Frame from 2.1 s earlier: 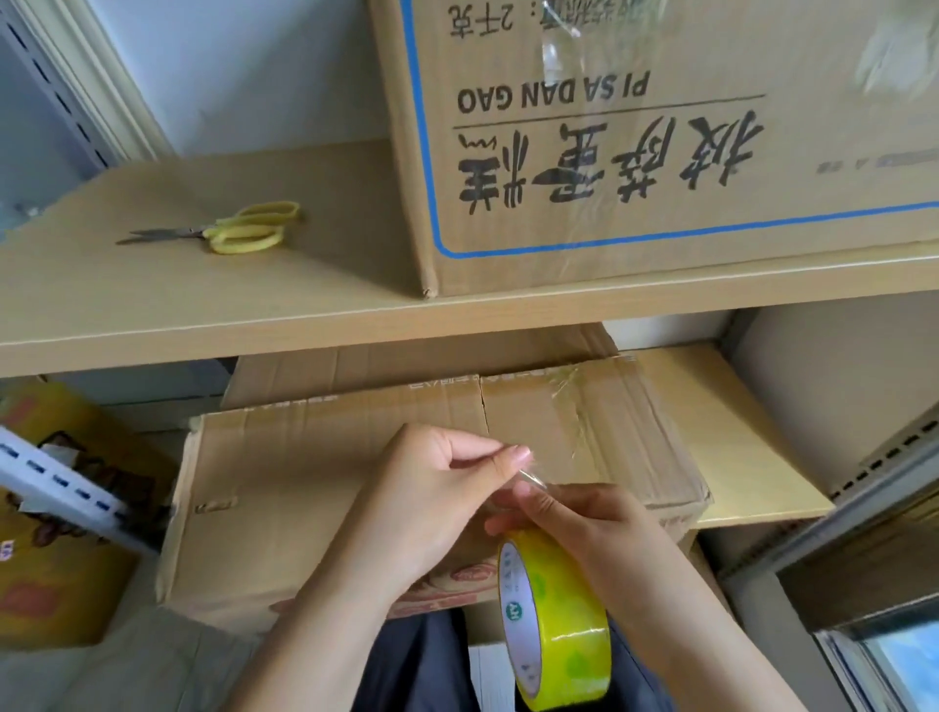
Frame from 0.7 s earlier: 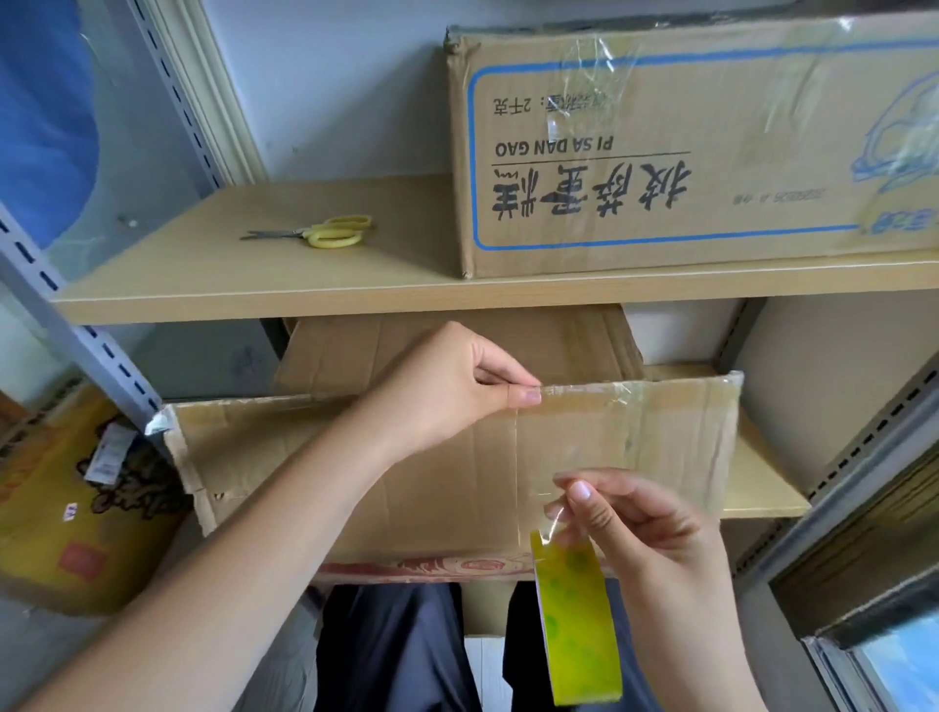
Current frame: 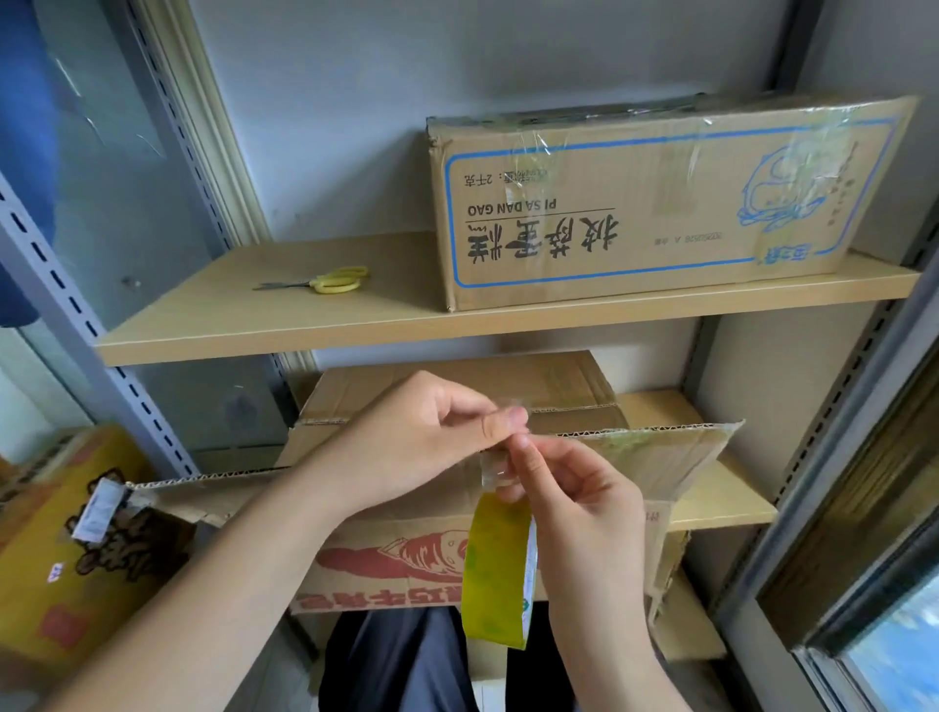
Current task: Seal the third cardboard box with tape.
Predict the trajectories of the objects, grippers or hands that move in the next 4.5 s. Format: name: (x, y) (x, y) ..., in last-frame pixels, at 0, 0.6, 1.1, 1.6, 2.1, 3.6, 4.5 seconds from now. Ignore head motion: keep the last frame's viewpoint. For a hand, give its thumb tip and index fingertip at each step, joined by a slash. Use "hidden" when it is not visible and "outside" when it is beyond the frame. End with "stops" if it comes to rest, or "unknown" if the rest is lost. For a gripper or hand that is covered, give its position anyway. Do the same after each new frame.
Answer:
yellow tape roll: (499, 570) (512, 555) (505, 563) (508, 535) (510, 518) (515, 539) (517, 593)
left hand: (525, 410)/(536, 443) (519, 406)/(518, 433) (529, 424)/(518, 428) (528, 414)/(515, 414) (539, 428)/(534, 418) (521, 420)/(508, 418) (518, 509)/(533, 464)
right hand: (518, 437)/(503, 453) (504, 430)/(499, 433) (496, 428)/(520, 399) (488, 464)/(526, 377) (497, 460)/(566, 356) (518, 514)/(495, 574) (509, 522)/(497, 586)

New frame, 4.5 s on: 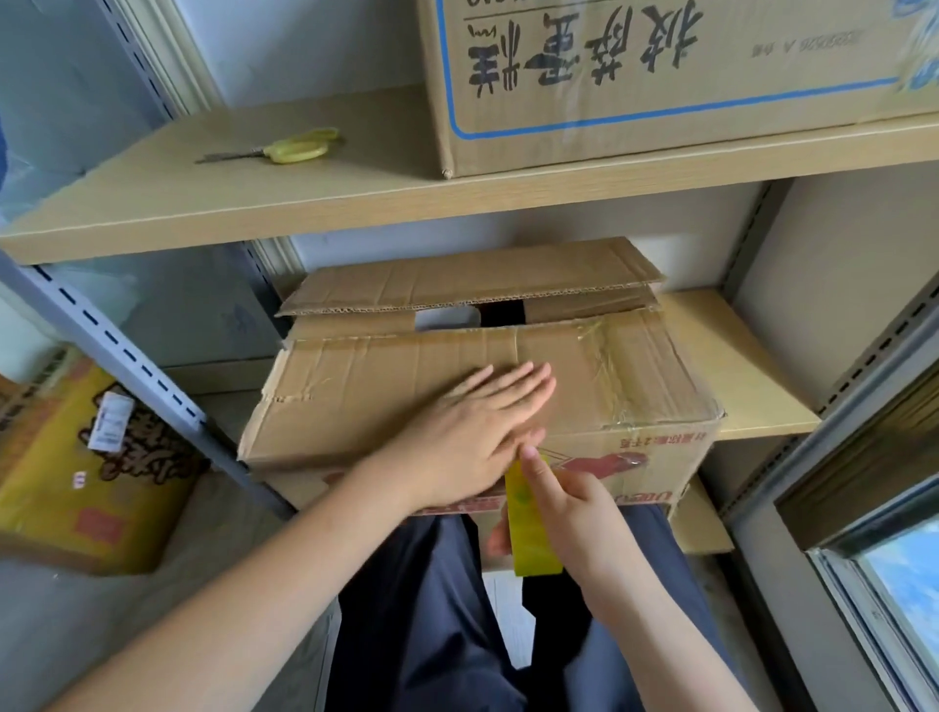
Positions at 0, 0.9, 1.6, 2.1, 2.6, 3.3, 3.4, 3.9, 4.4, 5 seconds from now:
yellow tape roll: (533, 517) (486, 453) (517, 496) (522, 528) (521, 536) (441, 599) (400, 572) (198, 489) (201, 318) (208, 291)
yellow-handled scissors: (280, 150) (274, 145) (306, 317) (493, 338) (599, 465) (520, 319) (394, 190) (376, 118) stops
cardboard box with red print: (477, 382) (456, 380) stops
left hand: (535, 428)/(553, 377) (338, 334)/(387, 346) (531, 444)/(519, 446) (540, 466)/(542, 474) (538, 473)/(540, 482) (472, 518)/(476, 527) (433, 489)/(438, 499) (278, 392)/(290, 394) (255, 226)/(258, 259) (284, 395)/(274, 392)
right hand: (525, 444)/(510, 510) (304, 133)/(299, 134) (350, 353)/(367, 316) (482, 372)/(485, 375) (580, 488)/(614, 497) (500, 364)/(523, 367) (380, 249)/(434, 238) (187, 151)/(269, 154) (255, 195)/(249, 196) (356, 255)/(360, 250)

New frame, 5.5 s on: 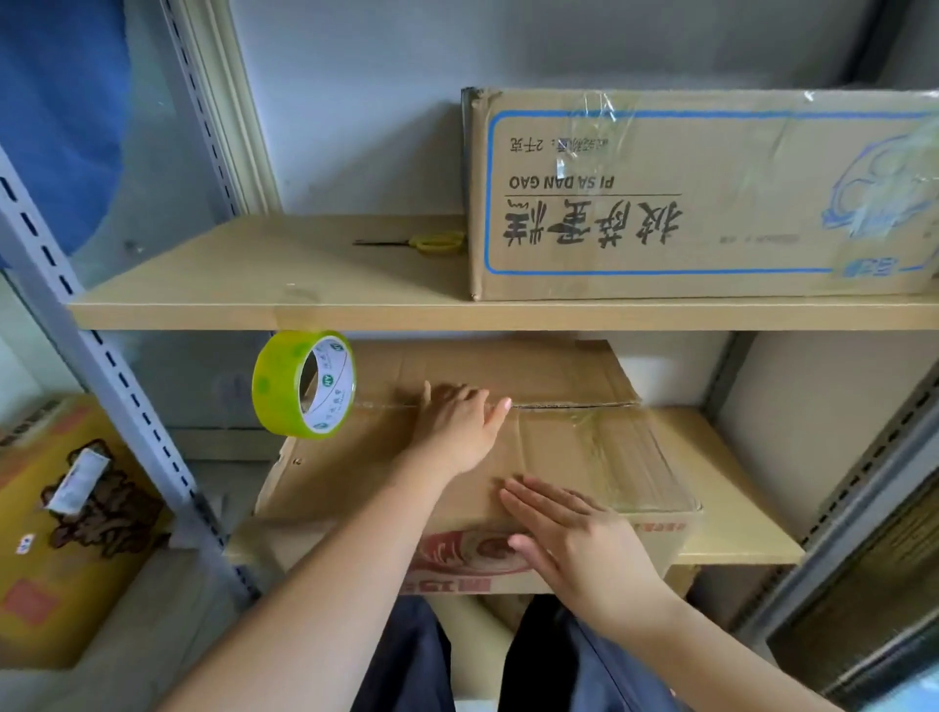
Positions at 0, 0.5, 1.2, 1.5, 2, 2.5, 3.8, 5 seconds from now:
yellow tape roll: (304, 383) (304, 383) (304, 383) (304, 383) (304, 383) (304, 383) (211, 402) outside
cardboard box with red print: (481, 462) (505, 499) (522, 521) (531, 533) (456, 519) (449, 525) (444, 496) (444, 496)
left hand: (505, 396)/(489, 397) (580, 447)/(544, 397) (679, 609)/(606, 563) (585, 628)/(539, 522) (484, 605)/(470, 559) (512, 601)/(481, 558) (270, 316)/(291, 344) (523, 648)/(515, 653)
right hand: (508, 532)/(503, 494) (571, 462)/(573, 382) (658, 627)/(633, 548) (661, 643)/(633, 506) (531, 569)/(526, 538) (508, 532)/(504, 540) (247, 236)/(269, 335) (485, 512)/(494, 496)

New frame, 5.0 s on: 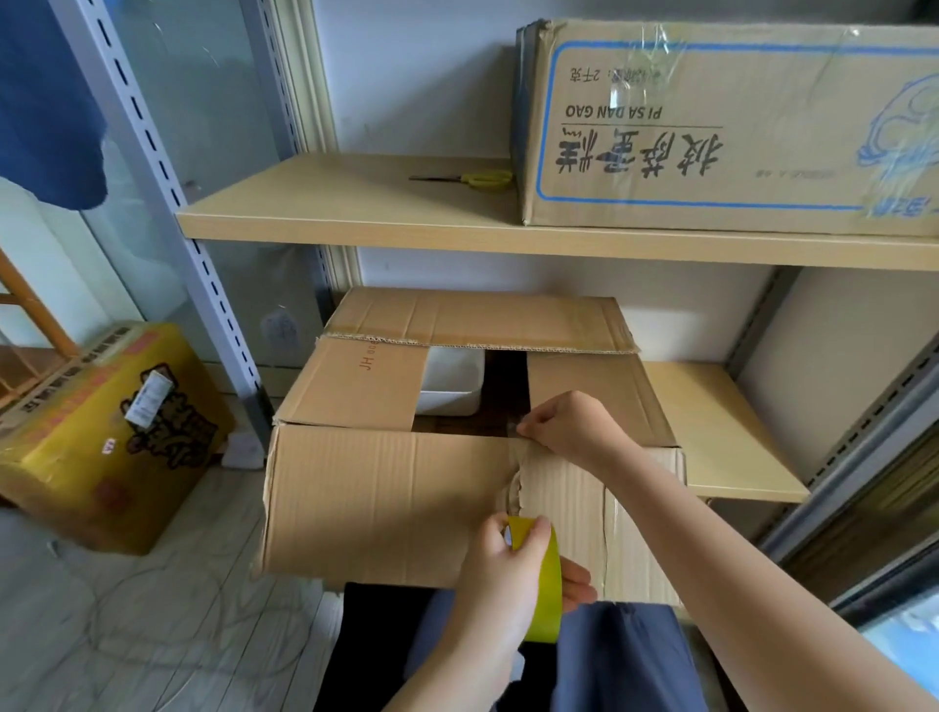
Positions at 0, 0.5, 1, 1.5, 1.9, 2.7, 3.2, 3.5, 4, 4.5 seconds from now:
yellow tape roll: (536, 578) (519, 545) (516, 571) (524, 536) (527, 519) (514, 463) (482, 498) (482, 498) (482, 498) (479, 511)
yellow-handled scissors: (469, 179) (469, 179) (469, 179) (469, 179) (469, 179) (469, 179) (469, 179) (469, 179) (433, 191) (546, 467)
cardboard box with red print: (477, 433) (479, 417) (484, 390) (480, 388) (479, 391) (474, 377) (471, 379) (470, 389) stops
left hand: (547, 517)/(539, 525) (525, 496)/(513, 492) (526, 531)/(514, 509) (528, 519)/(524, 513) (539, 504)/(536, 491) (527, 419)/(522, 421) (471, 387)/(466, 426) (427, 212)/(447, 218) (433, 393)/(455, 397) (508, 517)/(480, 502)
right hand: (516, 424)/(524, 414) (492, 435)/(527, 430) (496, 395)/(524, 393) (497, 394)/(525, 393) (501, 400)/(496, 364) (509, 417)/(496, 398) (478, 457)/(474, 413) (465, 167)/(456, 163) (449, 168)/(442, 168) (534, 505)/(553, 487)

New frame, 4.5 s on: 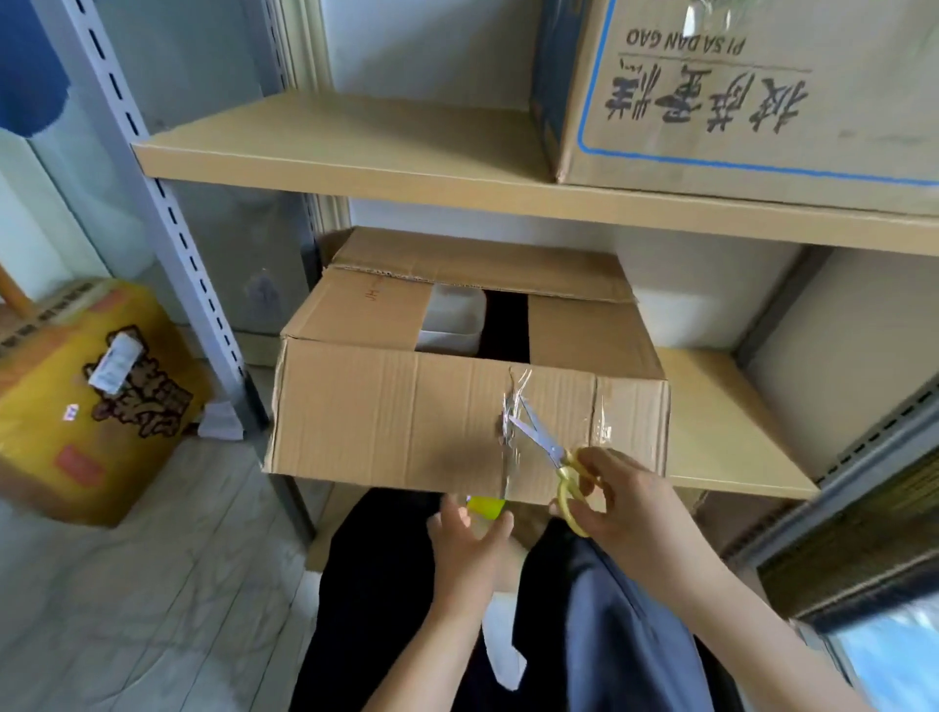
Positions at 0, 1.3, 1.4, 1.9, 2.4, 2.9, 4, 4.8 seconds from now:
yellow tape roll: (486, 508) (517, 638) (518, 643) (510, 656) (496, 691) (333, 244) (322, 267) (332, 251)
yellow-handled scissors: (562, 462) (650, 609) (613, 593) (554, 575) (585, 600) (416, 109) (426, 119) (426, 119)
left hand: (512, 512)/(482, 494) (529, 574)/(535, 582) (529, 576)/(535, 586) (512, 586)/(524, 593) (540, 612)/(538, 625) (350, 165)/(356, 168) (330, 162)/(338, 214) (532, 517)/(541, 412)
right hand: (549, 505)/(570, 486) (624, 656)/(694, 645) (589, 627)/(674, 627) (533, 608)/(596, 615) (578, 659)/(611, 645) (414, 151)/(458, 152) (324, 153)/(334, 144) (572, 368)/(571, 401)

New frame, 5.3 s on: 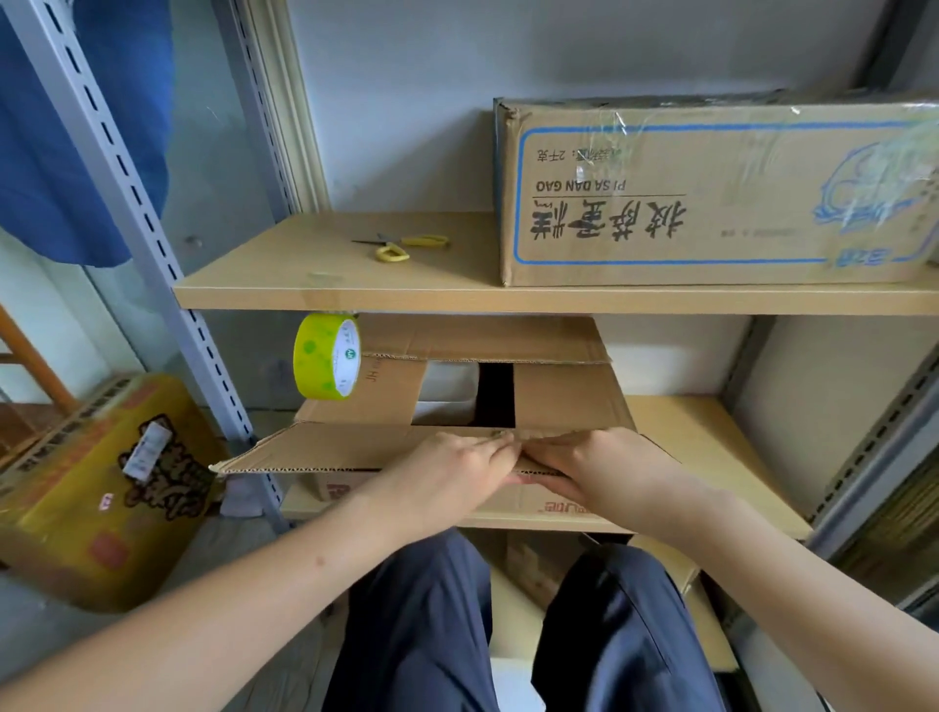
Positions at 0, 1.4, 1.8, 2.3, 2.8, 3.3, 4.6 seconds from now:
yellow tape roll: (327, 355) (327, 355) (327, 355) (327, 355) (327, 355) (331, 356) (695, 404)
cardboard box with red print: (462, 418) (519, 514) (536, 494) (558, 505) (558, 495) (552, 456) (552, 456)
left hand: (514, 473)/(510, 446) (539, 467)/(539, 423) (462, 385)/(459, 374) (416, 399)/(385, 386) (381, 418)/(376, 407) (316, 304)/(334, 332) (712, 369)/(701, 392)
right hand: (522, 476)/(512, 453) (593, 449)/(596, 407) (611, 399)/(630, 390) (665, 387)/(701, 392) (654, 385)/(667, 375) (321, 279)/(323, 312) (745, 409)/(739, 415)

